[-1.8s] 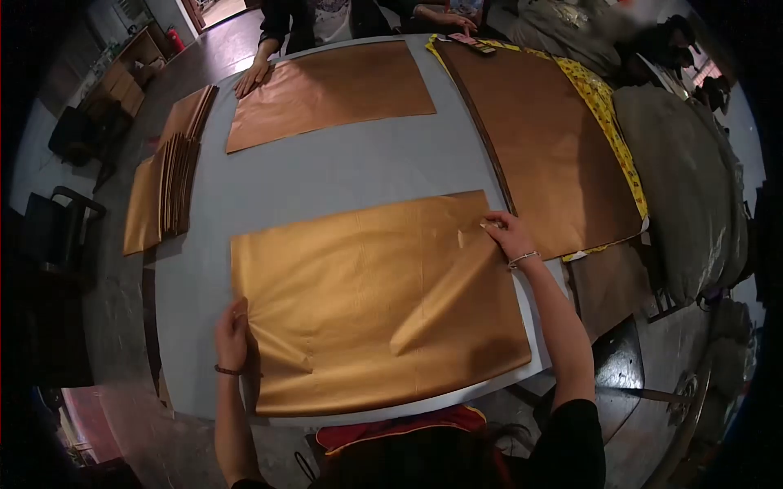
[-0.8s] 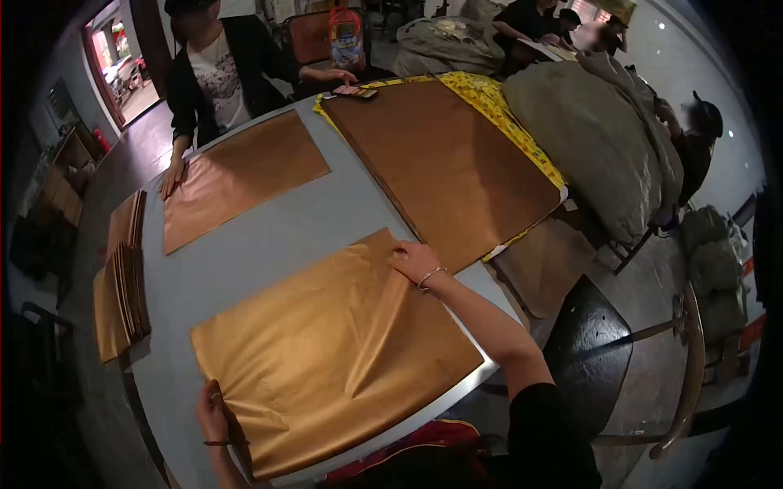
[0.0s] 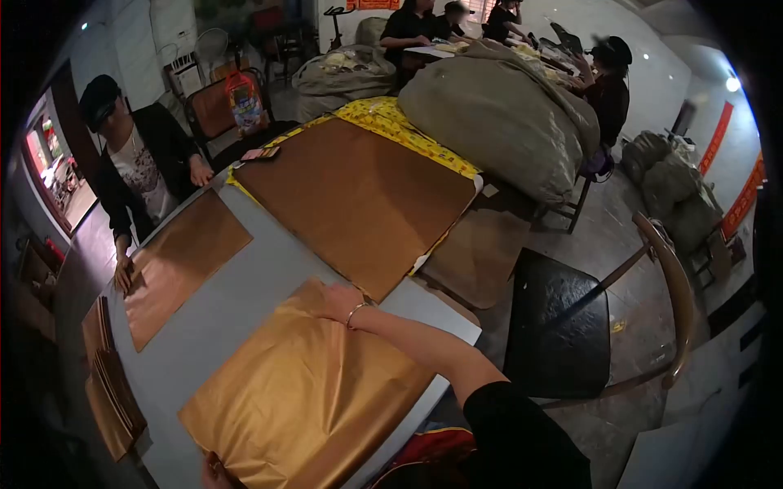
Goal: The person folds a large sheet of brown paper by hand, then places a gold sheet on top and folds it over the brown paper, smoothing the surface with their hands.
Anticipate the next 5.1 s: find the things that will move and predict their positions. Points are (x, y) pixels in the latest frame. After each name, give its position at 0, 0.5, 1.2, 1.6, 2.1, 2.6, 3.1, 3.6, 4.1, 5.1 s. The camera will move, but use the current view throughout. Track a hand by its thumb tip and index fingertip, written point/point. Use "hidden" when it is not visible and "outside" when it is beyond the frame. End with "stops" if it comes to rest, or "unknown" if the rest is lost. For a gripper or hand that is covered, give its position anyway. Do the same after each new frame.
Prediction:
folded gold paper sheets with brown backing: (306, 397) (289, 407) (283, 426) (281, 421) (287, 412) stops
left hand: (222, 458)/(212, 443) (235, 487)/(211, 480) outside outside outside stops
right hand: (312, 314)/(317, 282) (315, 315)/(321, 288) (314, 313)/(319, 286) (313, 315)/(318, 287) (314, 317)/(320, 291) (313, 316)/(321, 290) (315, 316)/(320, 288) (316, 317)/(323, 290) (315, 313)/(322, 284) (428, 366)/(423, 339)

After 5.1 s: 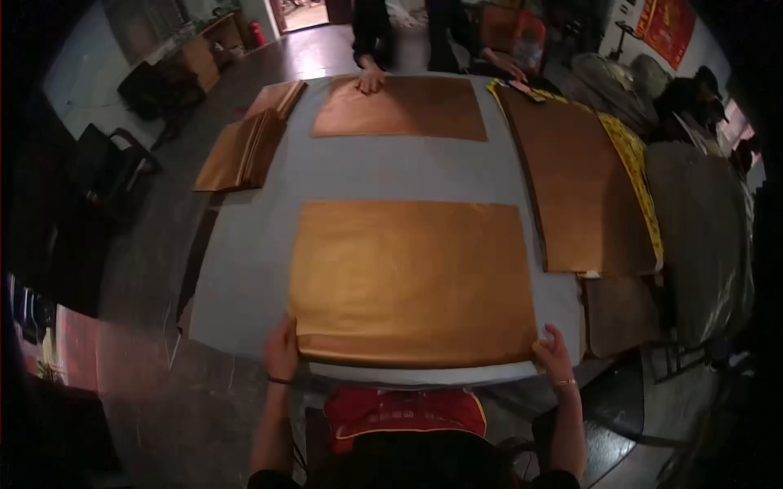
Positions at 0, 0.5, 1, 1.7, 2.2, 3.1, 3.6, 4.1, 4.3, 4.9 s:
folded gold paper sheets with brown backing: (414, 281) (411, 285) (407, 292) (411, 292) (406, 291) (384, 301) (387, 295) (394, 291) (396, 290) (409, 287)
left hand: (292, 326)/(290, 319) (292, 328)/(292, 320) (285, 333)/(284, 325) (282, 340)/(283, 328) (280, 337)/(275, 321) (276, 355)/(270, 336) (274, 352)/(266, 331) (276, 352)/(274, 334) (276, 352)/(274, 334) (344, 290)/(342, 267)
right hand: (534, 347)/(545, 327) (531, 350)/(534, 338) (524, 361)/(526, 352) (522, 360)/(525, 353) (524, 360)/(527, 354) (529, 354)/(531, 349) (532, 354)/(535, 349) (525, 357)/(528, 352) stops

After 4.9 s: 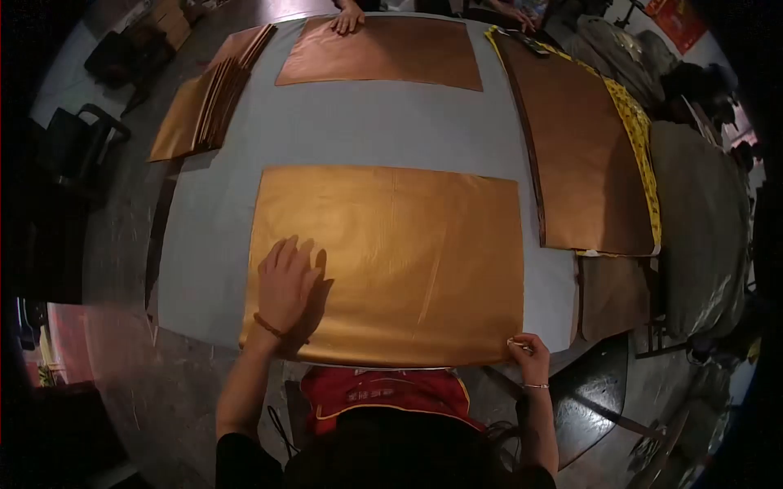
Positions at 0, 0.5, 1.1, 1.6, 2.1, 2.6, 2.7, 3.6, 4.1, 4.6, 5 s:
folded gold paper sheets with brown backing: (388, 263) (394, 263) (389, 263) (378, 261) (370, 261) (371, 262) (372, 262) (389, 263) (387, 269) (385, 267) (352, 118)
left hand: (311, 270)/(308, 244) (330, 267)/(316, 235) (330, 265)/(317, 234) (332, 265)/(317, 234) (387, 203)/(375, 174) (346, 183)/(326, 157) (368, 195)/(355, 167) (320, 188)/(319, 163) (330, 188)/(332, 167) (319, 183)/(317, 176) (148, 75)/(152, 57)
right hand: (511, 343)/(515, 338) (509, 344)/(513, 340) (516, 294)/(528, 275) (363, 232)/(370, 194) (367, 235)/(370, 192) (362, 237)/(367, 194) (363, 237)/(367, 194) (474, 202)/(491, 184) (479, 215)/(478, 212) (503, 214)/(500, 204) (639, 156)/(639, 144)

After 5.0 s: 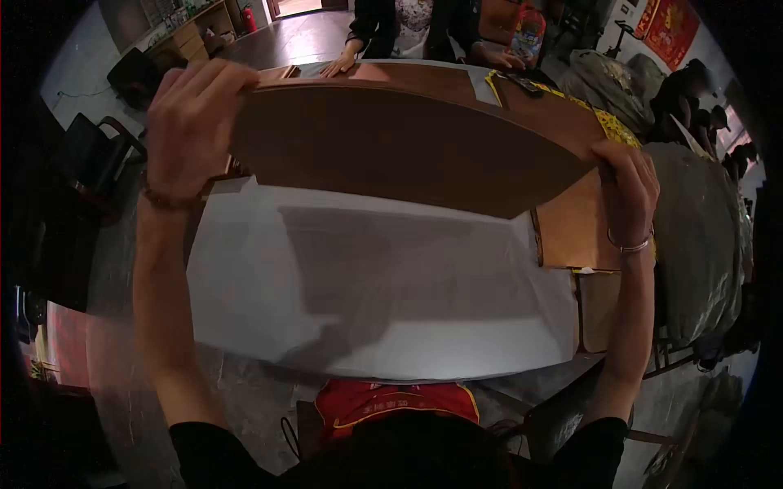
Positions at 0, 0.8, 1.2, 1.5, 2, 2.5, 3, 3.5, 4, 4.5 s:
folded gold paper sheets with brown backing: (398, 144) (397, 272) (398, 270) (411, 277) (408, 280) (419, 280) stops
left hand: (248, 91)/(254, 79) (318, 328)/(319, 323) (307, 331)/(311, 325) (336, 339)/(333, 324) (480, 355)/(494, 324) (496, 338)/(497, 324) (492, 324)/(486, 321) stops
right hand: (598, 163)/(593, 154) (501, 338)/(495, 328) (524, 323)/(529, 305) (514, 319)/(515, 304) (515, 326)/(514, 310) (519, 324)/(515, 309) (513, 323)/(510, 310) (510, 319)/(507, 309) (510, 319)/(507, 309) (514, 325)/(515, 310)

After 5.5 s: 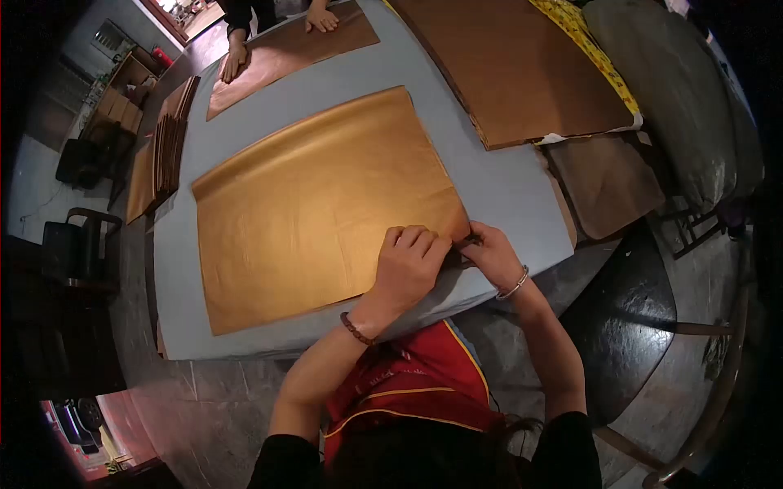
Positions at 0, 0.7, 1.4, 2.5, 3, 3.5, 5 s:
folded gold paper sheets with brown backing: (323, 209) (328, 210) (330, 206) (331, 206) (330, 207) (328, 206) (340, 209)
left hand: (441, 248)/(443, 241) (430, 258)/(442, 241) (428, 262)/(434, 246) (427, 243)/(429, 237) (426, 245)/(428, 239) (424, 241)/(428, 234) (439, 264)/(450, 248)
right hand: (458, 246)/(451, 236) (465, 247)/(463, 220) (473, 253)/(475, 231) (480, 253)/(478, 232) (471, 248)/(473, 229) (470, 248)/(472, 230) (477, 257)/(478, 238)

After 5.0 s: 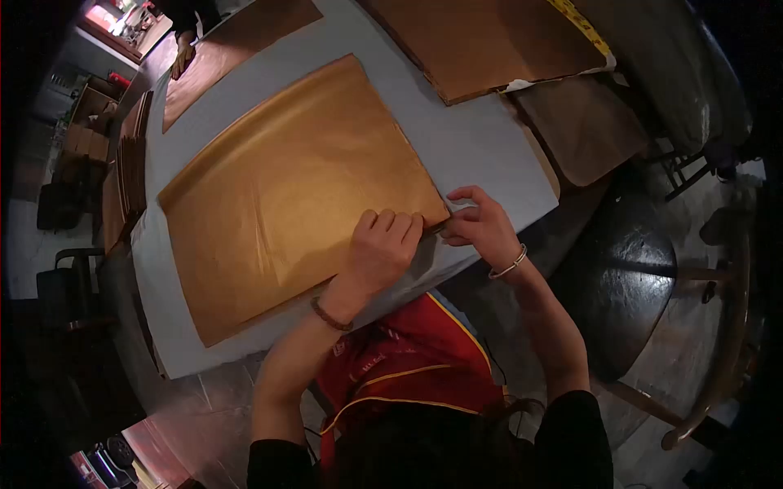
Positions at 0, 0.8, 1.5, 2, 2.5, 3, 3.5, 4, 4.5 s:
folded gold paper sheets with brown backing: (294, 194) (297, 196) (315, 194) (320, 188) (290, 197) (282, 199) (270, 203) (285, 195) (283, 203)
right hand: (449, 222)/(449, 200) (464, 219)/(462, 198) (459, 213)/(458, 200) (455, 214)/(453, 202) (448, 215)/(447, 204) (447, 208)/(446, 200) (438, 202)/(438, 202) (437, 212)/(440, 211) (454, 115)/(455, 83)

